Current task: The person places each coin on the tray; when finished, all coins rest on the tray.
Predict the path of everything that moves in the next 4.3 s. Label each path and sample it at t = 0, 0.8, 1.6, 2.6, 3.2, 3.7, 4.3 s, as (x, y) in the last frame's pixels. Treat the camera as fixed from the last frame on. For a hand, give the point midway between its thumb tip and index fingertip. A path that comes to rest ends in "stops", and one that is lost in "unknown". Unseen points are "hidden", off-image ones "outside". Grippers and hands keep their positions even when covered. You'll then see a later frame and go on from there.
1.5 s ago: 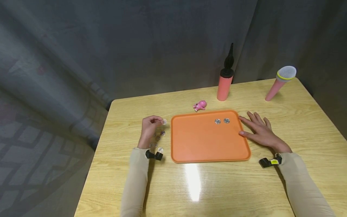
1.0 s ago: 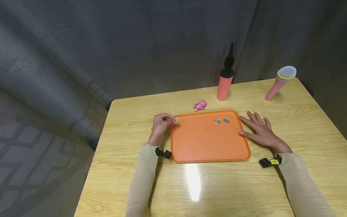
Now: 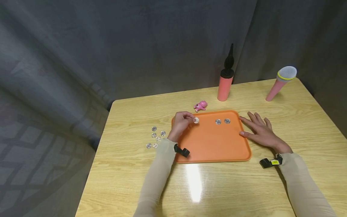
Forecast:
silver coin: (196, 121) (208, 122) stops
left hand: (197, 119) (210, 121) (214, 122) (213, 122) (204, 116) (185, 115) (164, 118)

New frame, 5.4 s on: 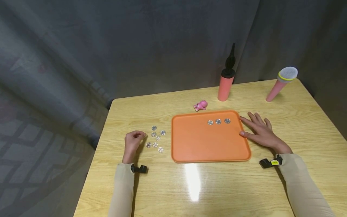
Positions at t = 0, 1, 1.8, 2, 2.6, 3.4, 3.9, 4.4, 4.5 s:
left hand: (145, 135) (151, 147) (149, 146) (150, 146) (150, 146) (148, 144) (145, 142) stops

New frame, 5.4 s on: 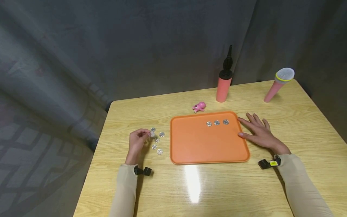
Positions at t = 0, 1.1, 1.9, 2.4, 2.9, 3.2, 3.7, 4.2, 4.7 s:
silver coin: (152, 134) (175, 123) (193, 122) (198, 124) stops
left hand: (151, 134) (176, 123) (193, 121) (198, 122) (203, 123) (204, 123) (202, 121) (186, 114) (167, 117)

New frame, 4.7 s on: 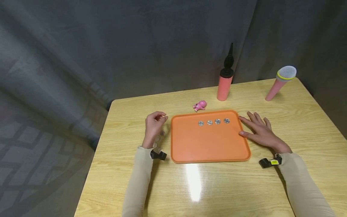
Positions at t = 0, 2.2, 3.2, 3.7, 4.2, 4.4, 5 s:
left hand: (168, 116) (155, 128) (151, 128) (147, 127) (145, 126) (146, 126) (153, 123)

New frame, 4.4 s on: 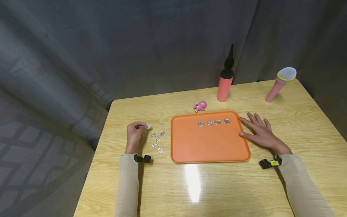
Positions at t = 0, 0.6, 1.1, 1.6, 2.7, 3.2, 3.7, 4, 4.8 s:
silver coin: (149, 126) (155, 123) (166, 121) (176, 120) (191, 124) stops
left hand: (146, 126) (154, 123) (165, 121) (176, 120) (191, 123) (194, 124) (191, 122) (183, 118) (157, 123)

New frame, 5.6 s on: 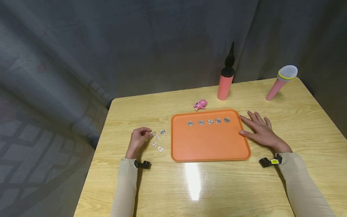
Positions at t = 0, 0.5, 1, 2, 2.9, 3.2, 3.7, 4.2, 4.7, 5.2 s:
silver coin: (154, 134) (154, 134) (153, 134) (150, 133) (157, 129) (164, 127) (178, 124) (193, 124) (206, 127) (220, 129)
left hand: (153, 134) (155, 135) (154, 135) (150, 134) (156, 129) (164, 127) (179, 123) (193, 124) (207, 125) (222, 128)

